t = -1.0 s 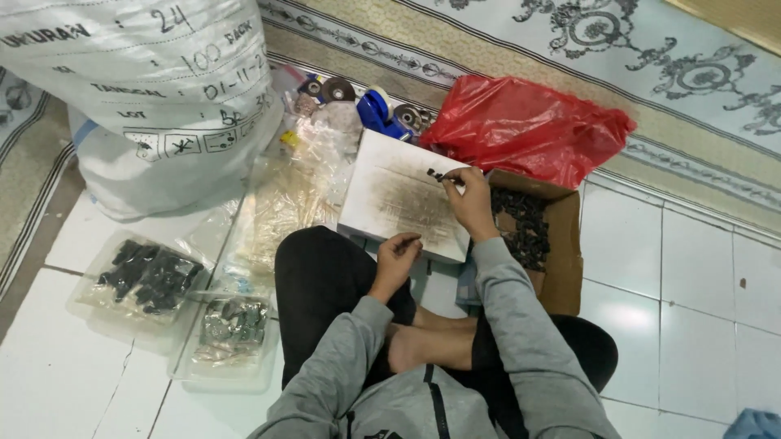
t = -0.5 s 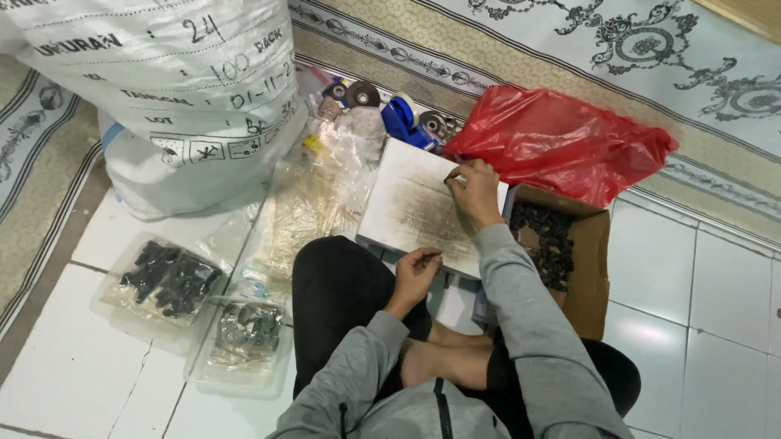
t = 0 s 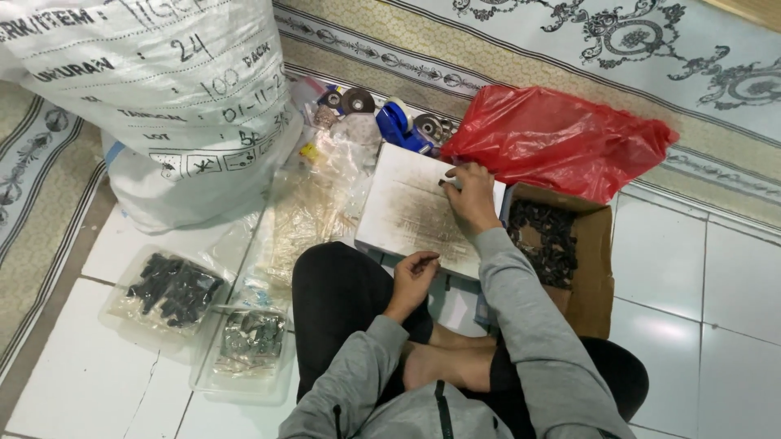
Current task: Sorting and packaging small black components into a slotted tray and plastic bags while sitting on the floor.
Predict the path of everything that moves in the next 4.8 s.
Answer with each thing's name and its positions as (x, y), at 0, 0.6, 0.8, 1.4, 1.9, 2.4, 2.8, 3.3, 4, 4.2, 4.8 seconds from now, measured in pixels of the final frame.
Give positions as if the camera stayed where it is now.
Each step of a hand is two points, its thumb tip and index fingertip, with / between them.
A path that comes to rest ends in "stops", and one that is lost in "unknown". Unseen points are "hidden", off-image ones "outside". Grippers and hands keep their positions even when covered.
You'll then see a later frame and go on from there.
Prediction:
small clear plastic bag with dark components: (422, 265) (511, 285) (548, 273) hidden hidden hidden hidden (505, 273) (470, 289) (469, 287) (455, 272)
small black component: hidden hidden hidden hidden hidden hidden hidden (503, 256) (477, 263) (471, 261) (455, 250)
left hand: (436, 262)/(438, 256) (520, 283)/(526, 277) (554, 276)/(554, 270) (563, 251)/(569, 245) (566, 252)/(559, 249) (550, 252)/(545, 252) (558, 266)/(553, 260) (512, 261)/(510, 258) (486, 272)/(484, 268) (481, 275)/(480, 271) (455, 258)/(455, 252)
right hand: (444, 188)/(446, 177) (586, 271)/(588, 266) (562, 289)/(566, 285) (560, 274)/(557, 266) (570, 260)/(567, 255) (567, 258)/(567, 258) (564, 263)/(561, 265) (531, 267)/(527, 266) (492, 276)/(490, 274) (481, 277)/(482, 276) (453, 260)/(455, 260)

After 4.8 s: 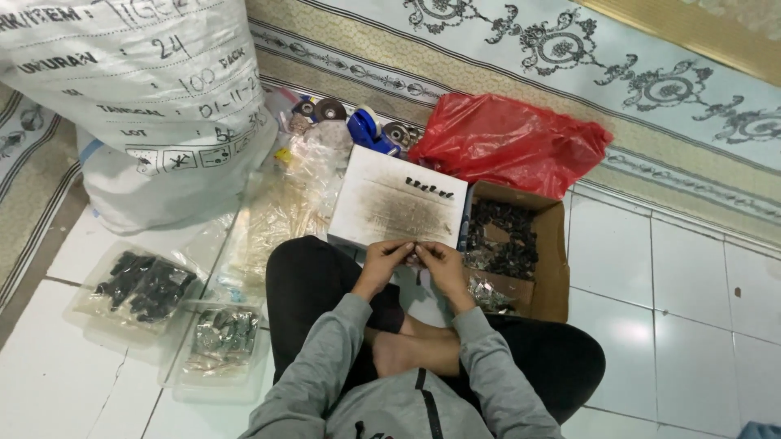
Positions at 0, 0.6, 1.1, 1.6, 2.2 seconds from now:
small clear plastic bag with dark components: (412, 260) (387, 234) (391, 231) (390, 232) hidden
small black component: (415, 245) (405, 179) (404, 172) (423, 177) (423, 177)
left hand: (412, 245)/(412, 241) (387, 219)/(389, 215) (391, 222)/(394, 216) (389, 221)/(395, 215) (429, 307)/(420, 307)
right hand: (411, 248)/(413, 248) (398, 181)/(397, 176) (394, 172)/(395, 168) (429, 178)/(434, 173) (506, 284)/(509, 278)

